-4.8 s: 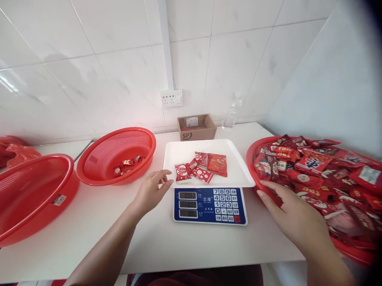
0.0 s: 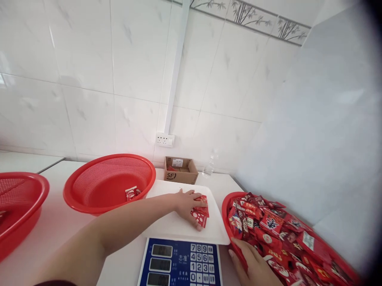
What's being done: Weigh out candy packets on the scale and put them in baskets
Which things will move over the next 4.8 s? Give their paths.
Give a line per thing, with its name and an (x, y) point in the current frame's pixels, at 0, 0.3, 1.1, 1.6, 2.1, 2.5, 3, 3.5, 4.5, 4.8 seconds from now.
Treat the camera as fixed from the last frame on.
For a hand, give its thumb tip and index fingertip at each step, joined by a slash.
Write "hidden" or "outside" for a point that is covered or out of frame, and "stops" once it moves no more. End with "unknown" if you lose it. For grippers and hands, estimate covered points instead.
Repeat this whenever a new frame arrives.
handful of red candy packets: (200, 211) (199, 211) (117, 197) stops
small orange candy packet: hidden hidden hidden hidden hidden (258, 221) (225, 190) (166, 191) stops
pair of red candy packets: hidden hidden hidden hidden hidden hidden (234, 209) (188, 209) (173, 214) (183, 215)
left hand: (200, 231)/(208, 204) (202, 223)/(203, 207) unknown
right hand: (233, 250)/(232, 241) (233, 250)/(231, 241) (238, 251)/(231, 240) (239, 236)/(239, 214) (245, 251)/(241, 235) (264, 227)/(259, 223) (230, 195)/(227, 192) (188, 191)/(189, 187) (166, 206)/(171, 190) (164, 197)/(169, 185)

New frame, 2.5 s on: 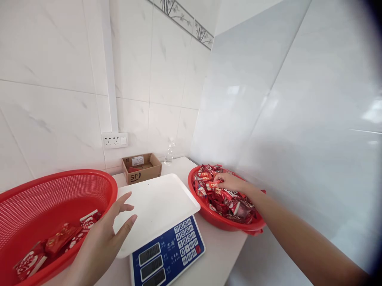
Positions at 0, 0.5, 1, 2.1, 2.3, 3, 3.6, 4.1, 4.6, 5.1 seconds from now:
small orange candy packet: (214, 184) (185, 172) (132, 205) stops
pair of red candy packets: hidden (198, 183) (164, 203) (148, 217) (161, 210) stops
red and white candy packet: hidden hidden hidden hidden hidden hidden hidden hidden (228, 187) (161, 202)
left hand: (133, 213)/(128, 194) (134, 216)/(134, 199) (126, 215)/(129, 200) (129, 217)/(130, 201) (128, 217)/(130, 201) (132, 216)/(131, 203) stops
right hand: (217, 186)/(214, 185) (193, 174)/(191, 172) (159, 186)/(158, 182) (140, 213)/(141, 194) (136, 205)/(136, 189) (198, 184)/(193, 178) (219, 185)/(214, 181) (227, 195)/(220, 190) (224, 190)/(223, 190) (165, 198)/(159, 186)

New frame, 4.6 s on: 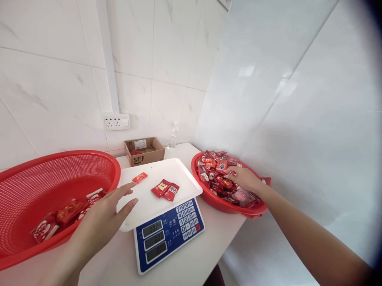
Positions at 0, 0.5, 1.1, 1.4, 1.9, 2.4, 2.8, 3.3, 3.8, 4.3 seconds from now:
red and white candy packet: (232, 172) (163, 184) (148, 185) (146, 183) (147, 189) stops
dark red candy packet: hidden hidden hidden hidden hidden hidden hidden hidden (216, 164) (186, 166)
right hand: (227, 175)/(225, 175) (167, 180)/(161, 169) (138, 193)/(135, 180) (134, 193)/(133, 178) (180, 167)/(176, 161) (224, 175)/(218, 172) (204, 185)/(196, 178) (207, 171)/(207, 167) (211, 163)/(214, 165) (183, 169)/(184, 167)

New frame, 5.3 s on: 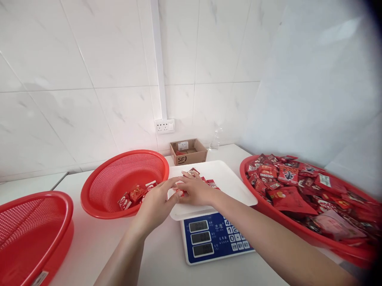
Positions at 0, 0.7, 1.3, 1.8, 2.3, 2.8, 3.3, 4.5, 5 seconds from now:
red plastic basket: (124, 183) (124, 183) (124, 183) (124, 183) (124, 183) (124, 183) (124, 183) (125, 215) outside
small orange candy packet: (180, 193) (190, 191) stops
red and white candy packet: hidden (204, 185) (203, 193) stops
dark red candy packet: (192, 172) (192, 172) (192, 172) (194, 181) stops
left hand: (179, 190)/(182, 179) (180, 192)/(181, 181) (181, 193)/(183, 181) (182, 194)/(183, 182) (182, 194)/(183, 182) (176, 184)/(178, 179) (186, 189)/(186, 183) (70, 237)/(64, 213) (65, 237)/(70, 227)
right hand: (176, 200)/(174, 193) (193, 184)/(192, 175) (193, 175)/(191, 169) (191, 182)/(191, 181) (210, 165)/(204, 164) (243, 172)/(243, 168) (240, 169)/(237, 164) stops

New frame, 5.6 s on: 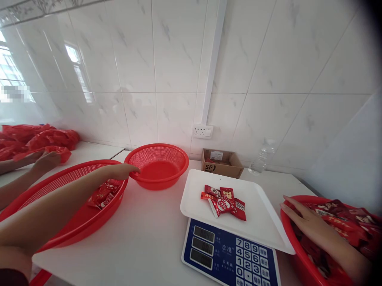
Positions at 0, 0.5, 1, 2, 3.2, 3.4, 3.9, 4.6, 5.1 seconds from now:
red and white candy packet: (220, 206) (220, 206) (227, 203) hidden (160, 176) stops
left hand: (130, 177)/(142, 174) (171, 187)/(178, 177) (236, 217)/(235, 194) (191, 171)/(191, 158) (217, 200)/(236, 199) (209, 197)/(231, 196) (208, 199)/(218, 198) (177, 174)/(178, 160) (168, 217)/(173, 206)
right hand: (282, 202)/(282, 197) (282, 202)/(282, 197) (282, 202)/(281, 196) (281, 201)/(281, 195) (282, 202)/(282, 195) (282, 202)/(281, 195) (281, 202)/(281, 195) (282, 202)/(283, 194) (281, 215)/(284, 208)

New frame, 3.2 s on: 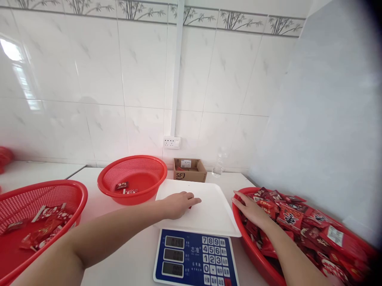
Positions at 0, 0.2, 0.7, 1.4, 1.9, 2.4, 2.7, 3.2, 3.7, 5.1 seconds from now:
left hand: (185, 206)/(200, 201) (178, 205)/(197, 200) (178, 207)/(187, 204) (148, 186)/(149, 173) (137, 235)/(143, 222) (135, 237)/(142, 224) (137, 247)/(146, 232) (140, 251)/(152, 237) (142, 250)/(150, 249) (138, 236)/(143, 234)
right hand: (233, 197)/(234, 192) (233, 197)/(233, 192) (233, 197)/(233, 191) (233, 197)/(234, 191) (233, 208)/(235, 202) (236, 219)/(238, 213) (236, 219)/(240, 213) (235, 220)/(239, 217) stops

